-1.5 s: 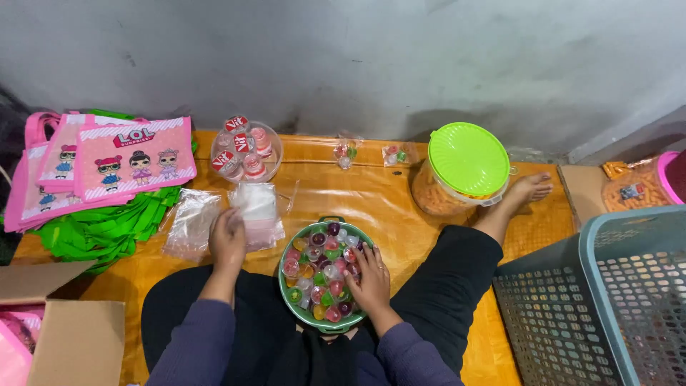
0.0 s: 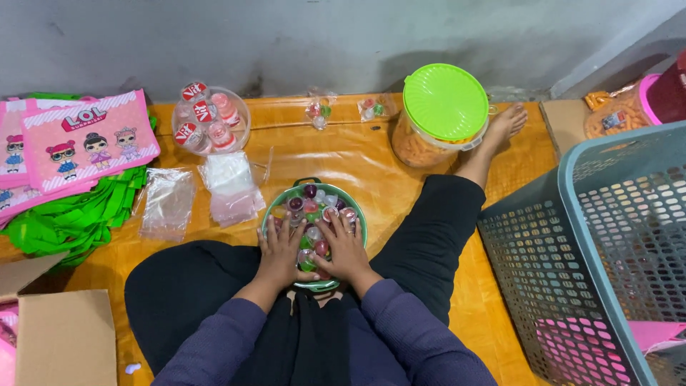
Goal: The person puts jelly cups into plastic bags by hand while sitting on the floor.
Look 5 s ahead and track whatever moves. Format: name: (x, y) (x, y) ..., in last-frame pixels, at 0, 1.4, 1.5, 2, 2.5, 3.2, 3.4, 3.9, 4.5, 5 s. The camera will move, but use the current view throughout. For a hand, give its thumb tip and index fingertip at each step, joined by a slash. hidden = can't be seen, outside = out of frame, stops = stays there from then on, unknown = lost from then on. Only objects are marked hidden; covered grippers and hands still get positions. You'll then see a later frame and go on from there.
small clear plastic bag: hidden hidden hidden hidden hidden hidden hidden hidden (228, 198) (288, 221)
left hand: (317, 280)/(304, 221) (315, 268)/(302, 219) (315, 268)/(300, 223) (315, 269)/(299, 225) (315, 266)/(298, 223) (316, 269)/(298, 218) (318, 267)/(298, 219) (265, 218)/(247, 195) (231, 204)/(233, 203) (289, 233)/(287, 230)
right hand: (311, 259)/(316, 221) (313, 248)/(317, 223) (313, 249)/(319, 224) (313, 249)/(325, 217) (315, 251)/(325, 215) (323, 241)/(330, 228) (323, 241)/(332, 230) (324, 243)/(332, 224) (321, 245)/(329, 228) (323, 256)/(330, 229)

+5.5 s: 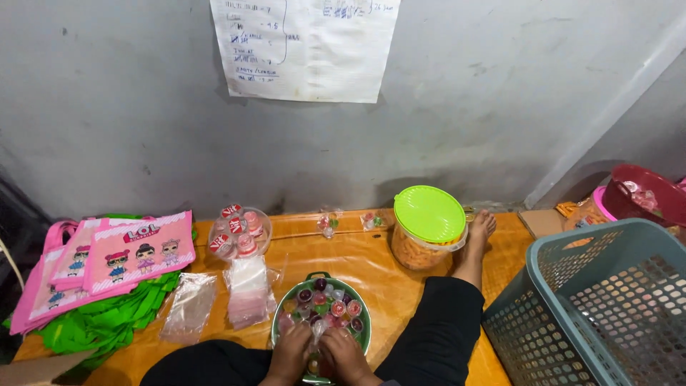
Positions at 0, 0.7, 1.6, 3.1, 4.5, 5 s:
small clear plastic bag: (316, 335) (318, 318) (301, 378) (263, 331) (277, 334) (235, 329)
pink jelly cup: hidden hidden hidden hidden (280, 322) (234, 333)
left hand: (313, 346)/(314, 334) (311, 335)/(307, 330) outside/(318, 367) (279, 340)/(258, 310) (290, 352)/(275, 313) (251, 323)/(236, 310)
right hand: (321, 348)/(320, 339) (331, 321)/(336, 317) outside/(300, 380) (312, 314)/(300, 296) (286, 317)/(286, 307) (279, 321)/(271, 308)

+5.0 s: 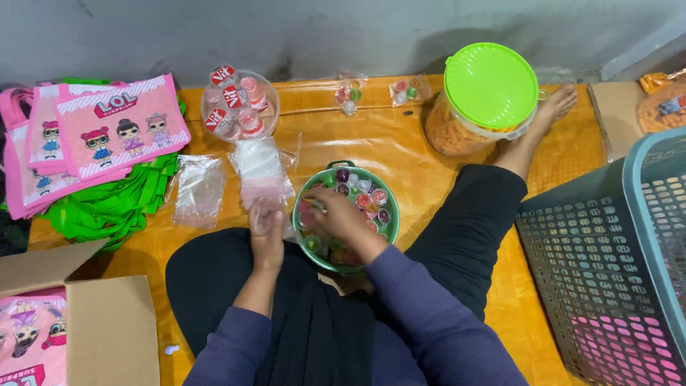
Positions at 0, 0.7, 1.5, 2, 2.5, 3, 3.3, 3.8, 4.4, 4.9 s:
small clear plastic bag: (266, 218) (281, 224) (295, 225) (296, 232) (290, 231) (290, 232) (311, 235) (344, 259) (374, 262) (378, 245)
pink jelly cup: (265, 222) (285, 226) (297, 226) (301, 233) (300, 235) (297, 233) (317, 241) hidden hidden (383, 260)
orange jelly cup: hidden hidden hidden hidden (286, 229) (284, 225) (308, 230) (340, 239) (388, 254) (389, 244)
green jelly cup: hidden hidden hidden hidden hidden hidden (354, 193) (341, 251) (362, 254) (365, 242)
left hand: (282, 213)/(264, 198) (252, 210)/(267, 198) (269, 206)/(289, 198) (275, 214)/(297, 202) (266, 215)/(295, 204) (254, 213)/(288, 197) (282, 219)/(318, 201) (339, 232)/(366, 211) (380, 265)/(379, 234) (383, 275)/(369, 237)
right hand: (314, 212)/(303, 198) (324, 203)/(319, 193) (315, 202)/(309, 193) (319, 190)/(320, 177) (329, 203)/(323, 191) (325, 242)/(316, 226) (345, 208)/(355, 181) (357, 263)/(349, 238) (390, 245)/(382, 243) (395, 235)/(392, 231)

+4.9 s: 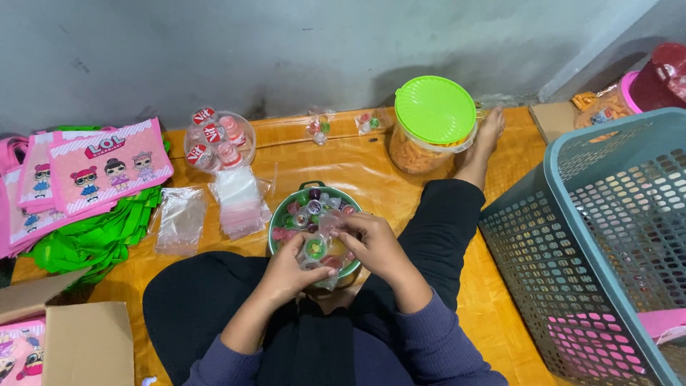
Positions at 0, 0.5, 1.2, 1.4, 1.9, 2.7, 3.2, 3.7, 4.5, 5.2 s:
small clear plastic bag: (327, 250) (325, 253) (315, 259) (313, 258) (309, 258) (312, 259) (314, 261) (314, 260) (311, 257) (319, 206)
green jelly cup: (315, 248) (314, 246) (302, 260) (300, 263) (302, 263) (299, 261) (303, 263) (304, 263) (305, 260) (320, 203)
left hand: (336, 279)/(323, 246) (331, 269)/(322, 240) (310, 261)/(309, 249) (298, 255)/(306, 251) (298, 252)/(302, 243) (301, 251)/(301, 247) (300, 254)/(302, 250) (302, 254)/(303, 249) (303, 251)/(306, 250) (293, 184)/(295, 173)
right hand: (338, 236)/(335, 233) (339, 238)/(337, 234) (327, 249)/(326, 243) (325, 248)/(326, 246) (324, 249)/(326, 244) (321, 250)/(322, 245) (325, 254)/(325, 251) (324, 254)/(323, 253) (314, 251)/(318, 249) (322, 213)/(329, 210)

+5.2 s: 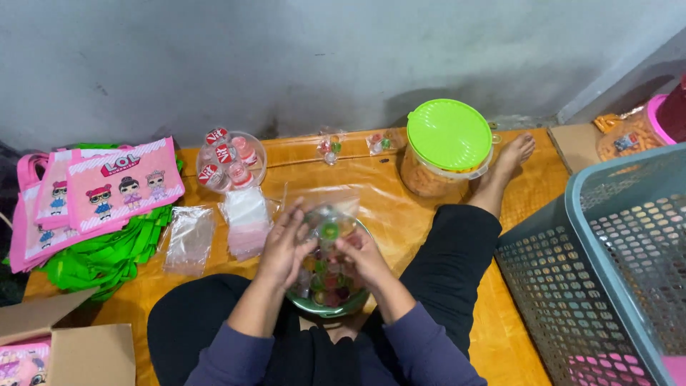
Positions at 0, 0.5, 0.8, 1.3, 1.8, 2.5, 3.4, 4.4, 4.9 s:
small clear plastic bag: (328, 233) (387, 219) (351, 150) stops
small clear plastic bag: hidden (250, 226) (250, 226) (245, 223) (328, 276) (332, 296) (305, 335) (261, 280) (280, 291)
green jelly cup: (329, 229) (385, 215) (375, 190) (357, 147) stops
left hand: (302, 210)/(305, 197) (253, 229)/(237, 220) (247, 236)/(249, 233) (243, 218)/(245, 213) (323, 303)/(316, 249) (308, 299)/(317, 299) (311, 354)/(320, 329) (259, 262)/(262, 264) (287, 289)/(293, 267)
right hand: (331, 238)/(338, 235) (375, 212)/(387, 218) (380, 181)/(382, 181) (367, 237)/(375, 220) (339, 273)/(349, 271) (355, 282)/(359, 286) (319, 363)/(313, 358) (301, 278)/(289, 266) (302, 263)/(309, 248)

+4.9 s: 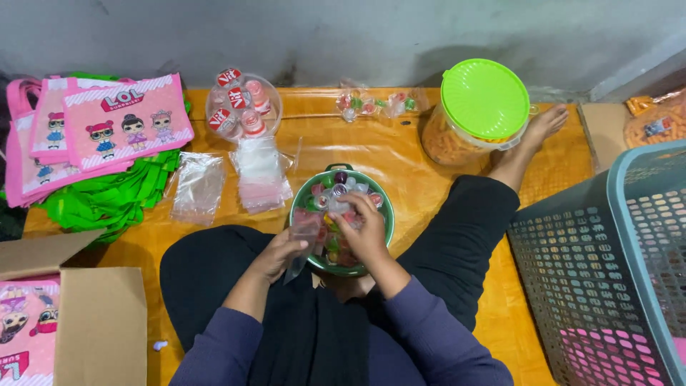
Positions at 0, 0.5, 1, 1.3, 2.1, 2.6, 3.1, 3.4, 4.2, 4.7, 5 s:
small clear plastic bag: (301, 242) (306, 253) (308, 255) (300, 251) (300, 253) (310, 262) (308, 264) (317, 232) (314, 233) (316, 252) (328, 260)
white jelly cup: (338, 206) (307, 264) (308, 267) (303, 263) (303, 268) hidden hidden hidden hidden hidden hidden
red jelly cup: hidden hidden (316, 233) (293, 229) hidden hidden hidden (315, 250) (310, 244) hidden hidden
green jelly cup: hidden hidden hidden hidden (294, 242) (313, 256) (308, 270) (317, 230) (318, 234) (318, 254) (330, 265)
purple jelly cup: hidden hidden hidden hidden hidden hidden hidden hidden (342, 198) (334, 233) (334, 248)
left hand: (310, 242)/(314, 220) (311, 238)/(318, 224) (312, 245)/(320, 229) (304, 241)/(309, 226) (313, 254)/(312, 236) (320, 276)/(324, 249) (309, 250)/(320, 234) (304, 223)/(320, 221) (304, 227)/(315, 227) (308, 243)/(317, 237) (317, 245)/(329, 236)
right hand: (329, 216)/(337, 201) (373, 241)/(357, 222) (329, 223)/(318, 218) (332, 243)/(328, 225) (329, 248)/(310, 241) (326, 268)/(307, 249) (320, 261)/(318, 259) (339, 216)/(332, 210) (341, 220)/(340, 215) (347, 238)/(351, 238) (344, 255)/(339, 244)

